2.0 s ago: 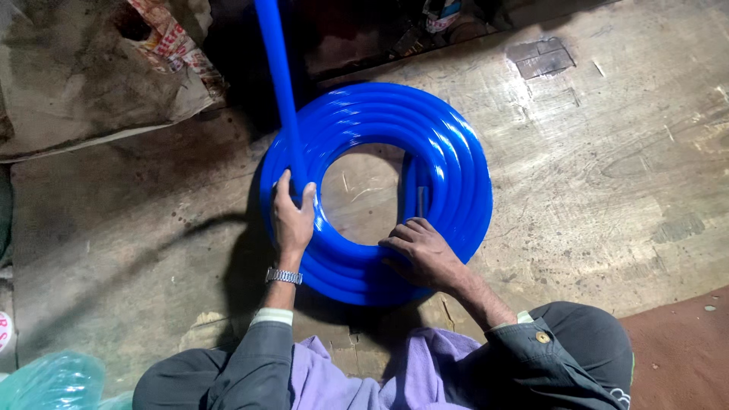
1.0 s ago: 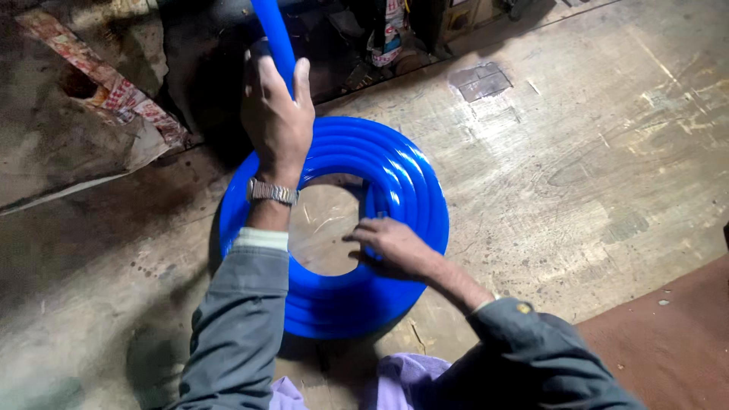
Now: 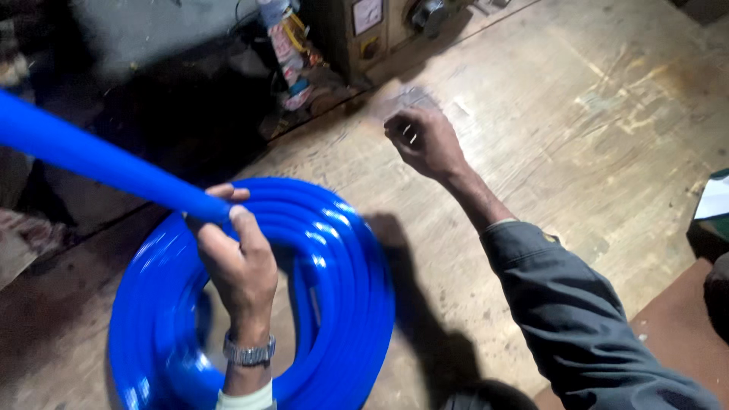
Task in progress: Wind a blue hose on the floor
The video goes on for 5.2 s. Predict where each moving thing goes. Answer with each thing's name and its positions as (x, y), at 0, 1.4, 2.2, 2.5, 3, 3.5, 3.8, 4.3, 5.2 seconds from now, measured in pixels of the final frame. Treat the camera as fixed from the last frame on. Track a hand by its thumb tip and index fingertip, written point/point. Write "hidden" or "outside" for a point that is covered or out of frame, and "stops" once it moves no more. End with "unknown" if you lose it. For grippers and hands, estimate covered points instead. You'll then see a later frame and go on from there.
blue hose: (253, 302) (263, 235) (265, 232) (267, 232) (267, 233) (223, 323) (194, 382) outside outside
black regulator knob: (428, 14) (415, 26) (412, 20) (411, 19) (408, 16) (203, 241) stops
left hand: (236, 210)/(235, 191) (310, 227)/(313, 222) (313, 223)/(317, 218) (315, 225)/(318, 218) (318, 226)/(322, 219) unknown
right hand: (391, 135)/(389, 132) (413, 48)/(436, 21) (414, 49)/(434, 18) (414, 50)/(434, 18) (414, 50)/(433, 18) (318, 125)/(322, 113) (232, 267)/(228, 277) (257, 363)/(264, 376) (276, 334)/(284, 325)

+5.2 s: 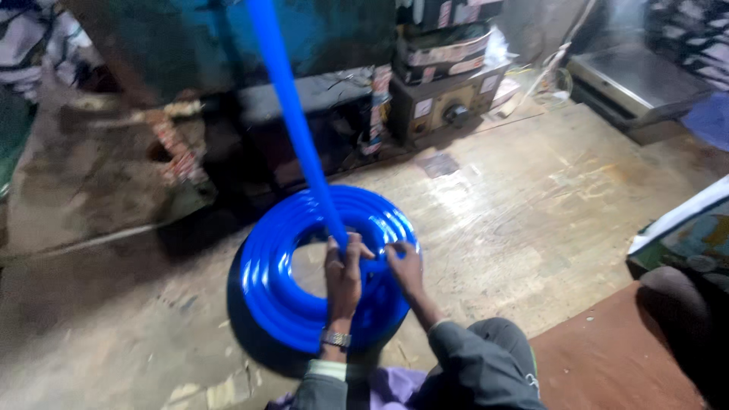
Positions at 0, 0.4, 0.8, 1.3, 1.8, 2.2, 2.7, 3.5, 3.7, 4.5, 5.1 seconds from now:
blue hose: (328, 269) (347, 250) (361, 241) (369, 239) stops
left hand: (353, 237)/(366, 251) (396, 258)/(398, 288) (389, 258)/(390, 256) (322, 232)/(329, 222) (323, 219)/(326, 207) (325, 219)/(329, 207) (318, 221)/(321, 215) (305, 228)/(308, 219) (304, 258)/(305, 248) (307, 247)/(317, 240) (315, 245)/(316, 238)
right hand: (385, 245)/(387, 246) (401, 223)/(417, 225) (415, 208)/(422, 202) (420, 208)/(425, 200) (420, 215)/(426, 209) (420, 215)/(426, 209) (423, 216)/(429, 209) (416, 237)/(428, 214) (421, 244)/(433, 224) (425, 243)/(434, 230) (421, 249)/(432, 234)

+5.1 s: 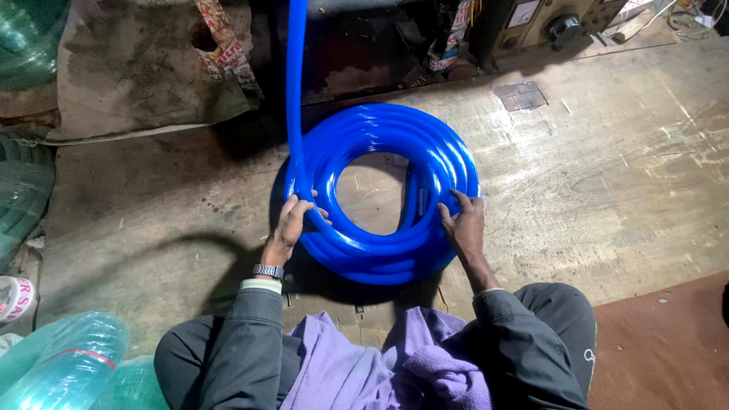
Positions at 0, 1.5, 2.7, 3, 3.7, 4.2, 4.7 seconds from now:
left hand: (329, 201)/(328, 193) (322, 196)/(304, 184) (325, 199)/(315, 176) (325, 198)/(321, 177) stops
right hand: (438, 206)/(451, 190) (376, 257)/(380, 247) (375, 187)/(378, 179) unknown

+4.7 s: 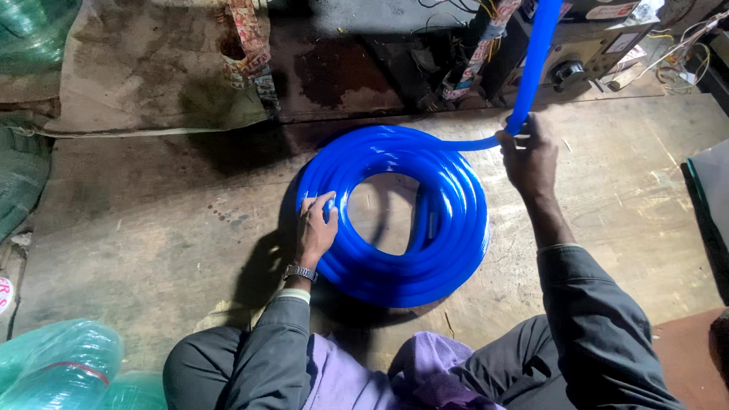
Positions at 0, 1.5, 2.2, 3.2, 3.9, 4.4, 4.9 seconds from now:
blue hose: (392, 215) (393, 215) (395, 217) (401, 220) (412, 222) (433, 231) (427, 230)
left hand: (334, 208)/(335, 191) (335, 212)/(335, 193) (339, 221)/(334, 198) (345, 231)/(335, 210) (421, 167)/(414, 148) (493, 191)/(489, 177) (462, 240)/(467, 224)
right hand: (499, 130)/(513, 116) (476, 178)/(485, 166) (473, 200)/(482, 190) (479, 230)/(485, 210) (466, 244)/(470, 231) (467, 254)/(464, 232) (467, 230)/(470, 222)

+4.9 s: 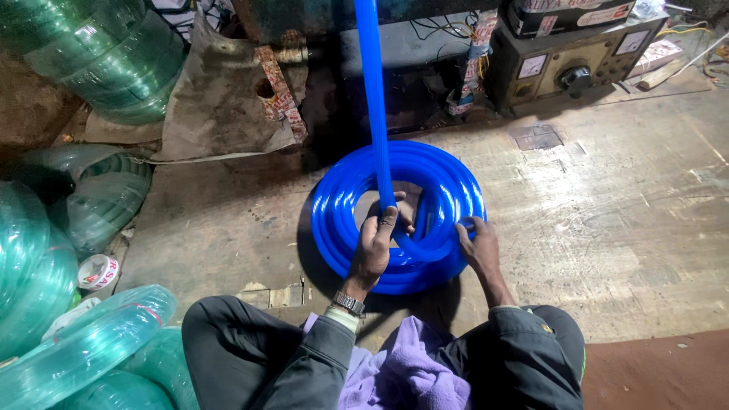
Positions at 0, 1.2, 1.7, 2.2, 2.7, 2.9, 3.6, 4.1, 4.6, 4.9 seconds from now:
left hand: (391, 207)/(404, 197) (381, 229)/(378, 256) (368, 244)/(372, 268) (362, 257)/(372, 273) (352, 241)/(356, 246) (357, 244)/(355, 248) (337, 213)/(324, 215) (332, 218)/(318, 215) (334, 222)/(321, 218) (337, 222)/(321, 213)
right hand: (456, 225)/(461, 218) (445, 233)/(461, 218) (441, 240)/(456, 222) (432, 250)/(448, 233) (412, 269)/(413, 258) (405, 278)/(406, 268) (393, 275)/(391, 268) (391, 273)/(389, 266) (383, 272)/(384, 268) (384, 272)/(385, 268)

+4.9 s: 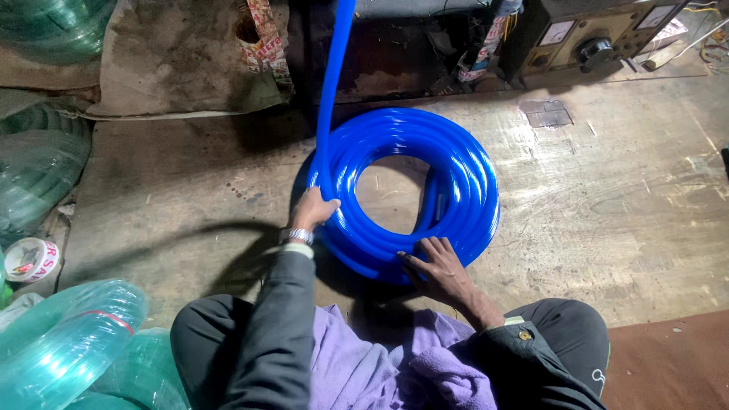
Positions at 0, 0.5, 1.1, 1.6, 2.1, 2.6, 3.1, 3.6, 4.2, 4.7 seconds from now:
left hand: (339, 203)/(318, 190) (370, 206)/(353, 186) (357, 219)/(348, 200) (340, 216)/(337, 199) (340, 210)/(337, 193) (339, 209)/(335, 192) (336, 195)/(333, 181) (330, 183)/(333, 169) stops
right hand: (405, 266)/(406, 262) (411, 270)/(408, 259) (404, 272)/(405, 262) (401, 269)/(395, 261) (400, 266)/(392, 255) (399, 268)/(400, 265) (396, 265)/(389, 253) (394, 165)/(393, 144) outside outside

